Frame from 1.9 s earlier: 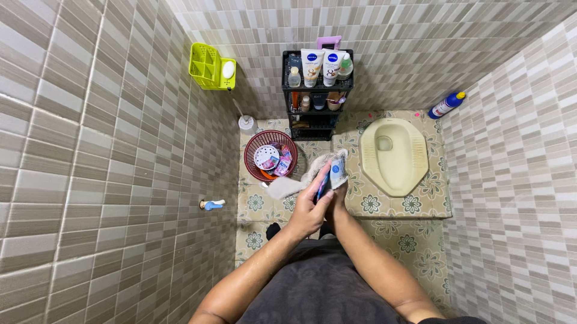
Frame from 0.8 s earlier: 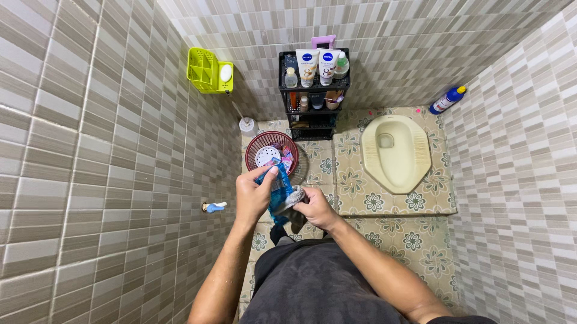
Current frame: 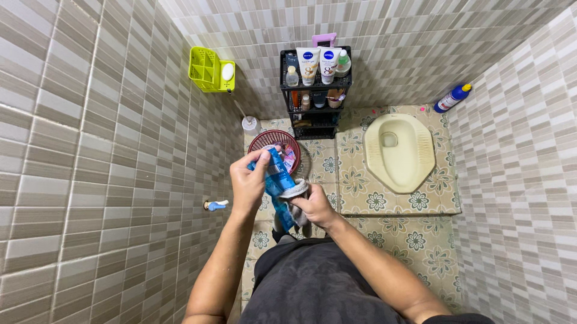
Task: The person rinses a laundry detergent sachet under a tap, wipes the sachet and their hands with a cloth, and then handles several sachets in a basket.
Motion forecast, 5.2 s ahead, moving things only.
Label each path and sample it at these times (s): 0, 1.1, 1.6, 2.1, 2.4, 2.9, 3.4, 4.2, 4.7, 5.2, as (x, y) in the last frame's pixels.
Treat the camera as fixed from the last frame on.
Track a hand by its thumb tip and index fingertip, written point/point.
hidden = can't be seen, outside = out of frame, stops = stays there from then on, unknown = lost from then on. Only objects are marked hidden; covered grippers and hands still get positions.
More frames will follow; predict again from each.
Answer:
blue Downy sachet strip: (279, 183) (290, 164) (306, 167) (293, 174) (282, 176) (289, 173) (311, 177) (277, 169) (276, 158) (291, 133)
grey cloth: (297, 200) (312, 164) (318, 176) (305, 194) (307, 200) (333, 199) (326, 160) (299, 195) (323, 203) (309, 191)
left hand: (270, 152)/(277, 147) (295, 167)/(305, 152) (312, 190)/(288, 148) (297, 153)/(296, 152) (274, 138)/(275, 140) (276, 143)/(277, 147) (324, 160)/(319, 156) (266, 143)/(267, 144) (243, 125)/(245, 128) (283, 135)/(282, 123)
right hand: (289, 197)/(283, 192) (294, 200)/(297, 165) (313, 179)/(307, 162) (299, 190)/(296, 174) (298, 201)/(293, 193) (337, 203)/(326, 188) (331, 166)/(320, 158) (289, 199)/(283, 184) (319, 197)/(314, 186) (289, 195)/(280, 192)

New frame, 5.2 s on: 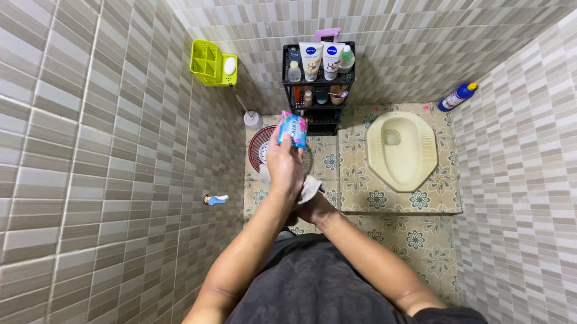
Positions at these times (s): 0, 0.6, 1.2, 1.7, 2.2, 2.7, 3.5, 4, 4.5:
blue Downy sachet strip: (293, 130) (310, 159) (297, 161) (291, 161) (292, 161) (295, 164) (296, 167) (295, 160) (298, 166)
grey cloth: (308, 189) (317, 173) (335, 161) (321, 160) (319, 180) (307, 194) (313, 185) (318, 178) (314, 184)
left hand: (285, 132)/(285, 120) (280, 173)/(283, 163) (270, 171)/(273, 161) (284, 167)/(288, 156) (279, 165)/(283, 153) (276, 170)/(282, 158) (284, 169)/(290, 159) (293, 171)/(287, 159) (291, 170)/(292, 164)
right hand: (289, 192)/(280, 189) (328, 144)/(320, 142) (348, 144)/(340, 141) (333, 151)/(323, 144) (331, 160)/(315, 157) (316, 164)/(304, 160) (302, 181)/(301, 174) (309, 173)/(308, 166) (307, 171)/(304, 166)

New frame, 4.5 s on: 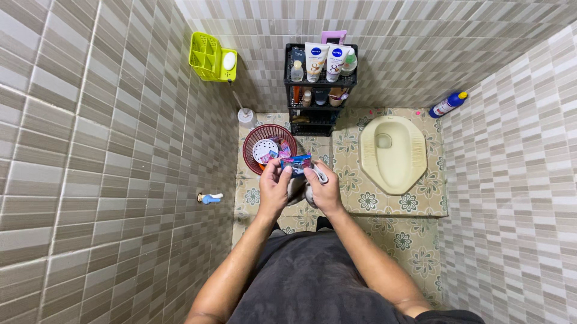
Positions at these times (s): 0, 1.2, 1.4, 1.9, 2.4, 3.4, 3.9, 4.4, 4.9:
blue Downy sachet strip: (296, 164) (290, 147) (291, 148) (316, 128) (333, 124) hidden hidden hidden hidden
grey cloth: (312, 183) (311, 170) (309, 181) (314, 186) (313, 193) (311, 181) (270, 170) (245, 147) (218, 98)
left hand: (289, 168)/(290, 162) (284, 154)/(283, 156) (290, 153)/(287, 157) (316, 134)/(312, 136) (335, 126)/(331, 120) (302, 178)/(307, 177) (265, 179)/(258, 175) (239, 152)/(240, 147) (218, 99)/(213, 99)
right hand: (306, 170)/(302, 165) (305, 166)/(305, 164) (307, 176)/(307, 173) (316, 189)/(314, 187) (316, 197)/(312, 196) (313, 190)/(312, 186) (295, 176)/(295, 171) (255, 146)/(256, 142) (227, 95)/(227, 93)

